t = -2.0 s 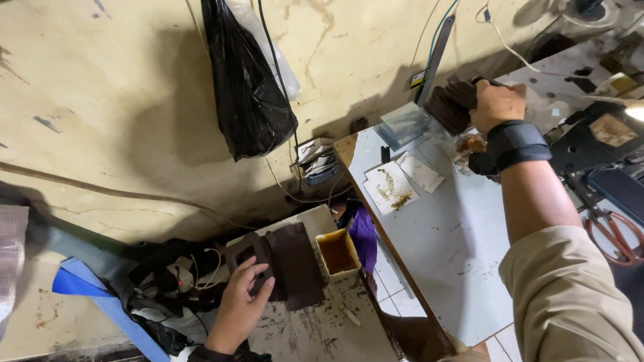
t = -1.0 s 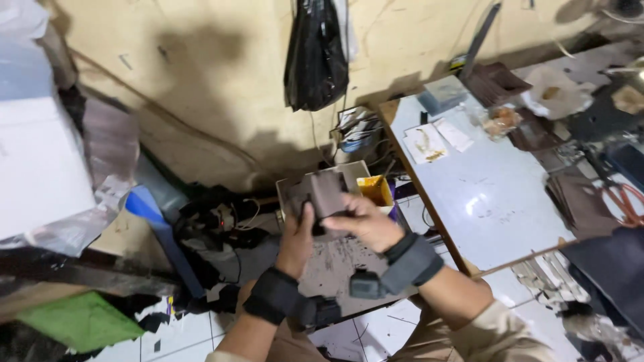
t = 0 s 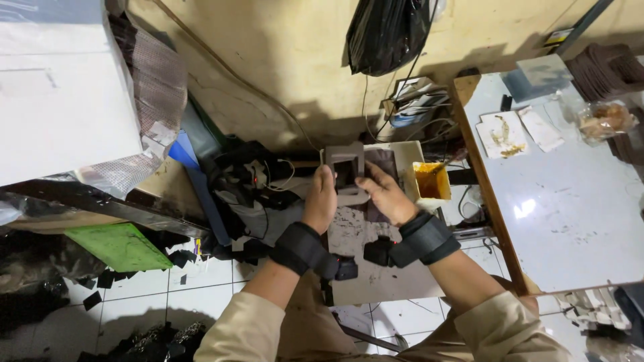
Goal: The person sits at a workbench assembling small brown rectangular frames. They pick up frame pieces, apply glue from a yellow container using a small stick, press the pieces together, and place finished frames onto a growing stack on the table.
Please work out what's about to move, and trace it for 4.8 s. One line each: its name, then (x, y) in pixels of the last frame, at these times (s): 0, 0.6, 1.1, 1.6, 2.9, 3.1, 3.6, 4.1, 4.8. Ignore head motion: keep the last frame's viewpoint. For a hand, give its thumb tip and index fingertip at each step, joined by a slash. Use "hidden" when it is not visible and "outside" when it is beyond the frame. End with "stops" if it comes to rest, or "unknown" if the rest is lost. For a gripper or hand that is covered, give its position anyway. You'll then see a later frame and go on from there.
thick bunch of brown frames: (607, 70) (607, 70) (607, 70) (607, 70) (599, 75) (610, 68) (553, 71) (340, 181) (339, 148)
left hand: (324, 165)/(324, 165) (322, 152)/(321, 154) (329, 151)/(320, 151) (340, 161)/(324, 152) (328, 180)/(314, 160) (331, 178)/(314, 159) (381, 165)/(370, 142) (330, 181)/(311, 160) (332, 150)/(314, 140)
right hand: (354, 180)/(359, 163) (348, 163)/(350, 156) (345, 154)/(354, 146) (431, 150)/(442, 126) (600, 103)/(609, 90) (615, 89)/(631, 80) (549, 109)/(544, 84) (344, 201)/(345, 176) (347, 152)/(356, 141)

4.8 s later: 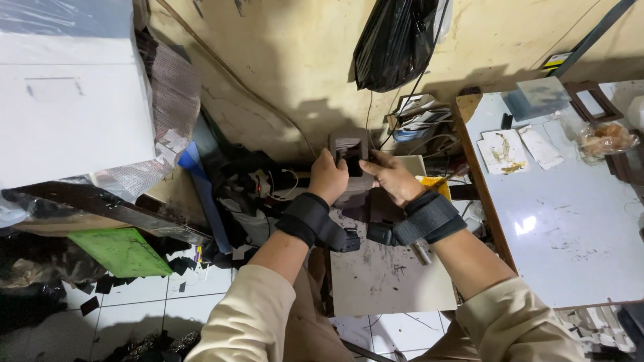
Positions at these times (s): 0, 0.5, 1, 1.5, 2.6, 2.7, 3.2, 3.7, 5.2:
thin bunch of brown frames: (628, 166) (628, 166) (628, 166) (628, 166) (632, 155) (635, 156) (633, 155) (627, 188) (594, 259)
left hand: (342, 159)/(325, 149) (338, 167)/(321, 153) (347, 167)/(325, 151) (354, 172)/(328, 150) (351, 181)/(323, 153) (353, 181)/(324, 153) (353, 181)/(325, 151) (354, 182)/(328, 154) (359, 182)/(338, 155)
right hand: (356, 161)/(365, 151) (360, 162)/(364, 158) (396, 155)/(396, 147) (594, 169)/(610, 169) (621, 171)/(616, 173) (622, 174)/(614, 176) (639, 166)/(633, 167) outside (578, 257)/(614, 234)

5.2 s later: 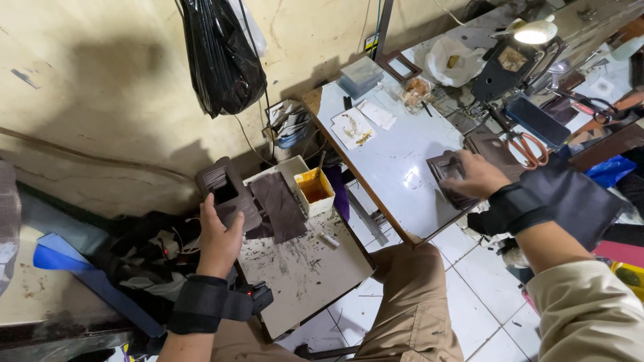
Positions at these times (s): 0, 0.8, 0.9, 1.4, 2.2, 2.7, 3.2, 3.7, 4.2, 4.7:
small bunch of brown frames: (399, 67) (399, 67) (399, 67) (392, 64) (388, 67) (390, 68) (411, 30) (310, 134) (227, 200) (219, 174)
left hand: (237, 210)/(207, 195) (235, 213)/(204, 196) (233, 214)/(202, 197) (223, 223)/(191, 209) (226, 216)/(195, 203) (223, 213)/(194, 204) (222, 211)/(192, 207) (225, 220)/(198, 203) (218, 209)/(196, 196) (210, 178)/(190, 171)
right hand: (440, 183)/(455, 155) (422, 113)/(433, 103) (415, 96)/(426, 89) (400, 82)/(404, 78) (400, 85)/(402, 77) (397, 84)/(407, 77) (417, 36)/(427, 20) (322, 133)/(323, 129) (235, 199)/(243, 190) (232, 168)/(234, 155)

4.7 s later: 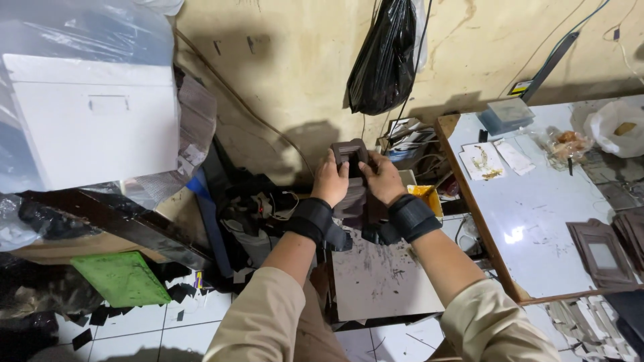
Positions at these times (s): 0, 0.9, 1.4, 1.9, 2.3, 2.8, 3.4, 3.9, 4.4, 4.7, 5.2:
single brown frame: hidden hidden hidden (364, 206) (380, 273) (372, 286) (375, 284) stops
small white glue stick: (431, 262) (431, 262) (431, 262) (431, 262) (431, 262) (422, 256) (414, 262) (420, 274) (454, 206) (451, 193) (457, 214)
yellow glue container: (424, 200) (424, 200) (424, 200) (424, 200) (424, 200) (424, 200) (424, 200) (424, 200) (425, 205) (425, 204) (432, 226)
left hand: (345, 161)/(328, 150) (339, 169)/(328, 159) (340, 168)/(326, 157) (336, 191)/(326, 174) (368, 256)/(366, 249) (361, 266)/(360, 260) (361, 270)/(361, 263) (361, 263)/(360, 260) (361, 265)/(357, 258) stops
right hand: (360, 161)/(365, 150) (359, 165)/(361, 153) (359, 167)/(362, 149) (383, 208)/(381, 196) (393, 280)/(391, 272) (423, 267)/(424, 259) (422, 266)/(420, 260) (434, 275)/(425, 267) (428, 227)/(453, 203) (414, 214)/(449, 189) (426, 243)/(454, 215)

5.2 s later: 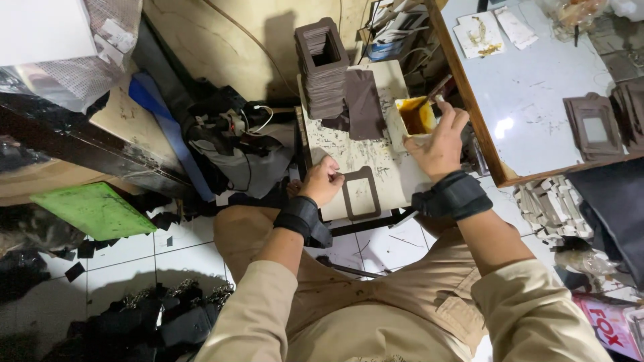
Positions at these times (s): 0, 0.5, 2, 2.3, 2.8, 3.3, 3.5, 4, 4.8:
small white glue stick: (441, 103) (452, 115) (420, 115) (417, 116) (425, 118) (406, 143) (393, 153) (355, 173) (348, 176)
right hand: (408, 142)/(438, 107) (451, 117)/(452, 112) (421, 116)/(424, 108) (418, 117)/(418, 109) (424, 111)/(426, 104) (408, 136)/(405, 131) (395, 146)/(394, 146) (357, 171)/(355, 163) (352, 175)/(349, 170)

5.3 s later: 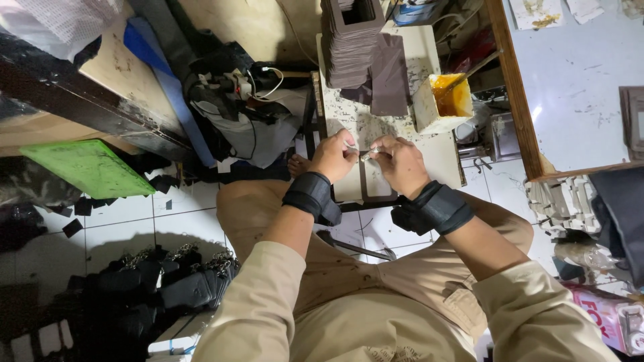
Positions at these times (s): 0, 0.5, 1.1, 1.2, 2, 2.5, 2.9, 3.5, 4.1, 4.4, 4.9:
small white glue stick: (368, 155) (373, 164) (455, 93) (447, 94) (415, 134) (365, 150) (364, 151) (365, 156) (367, 174) (367, 182) (367, 192)
right hand: (371, 156)/(370, 150) (375, 167)/(373, 160) (455, 95)/(458, 85) (450, 95)/(451, 86) (420, 132)/(418, 121) (366, 147)/(364, 139) (365, 146)/(363, 140) (367, 157)/(367, 149) (367, 176)/(364, 168) (369, 186)/(368, 178) (372, 194)/(371, 196)

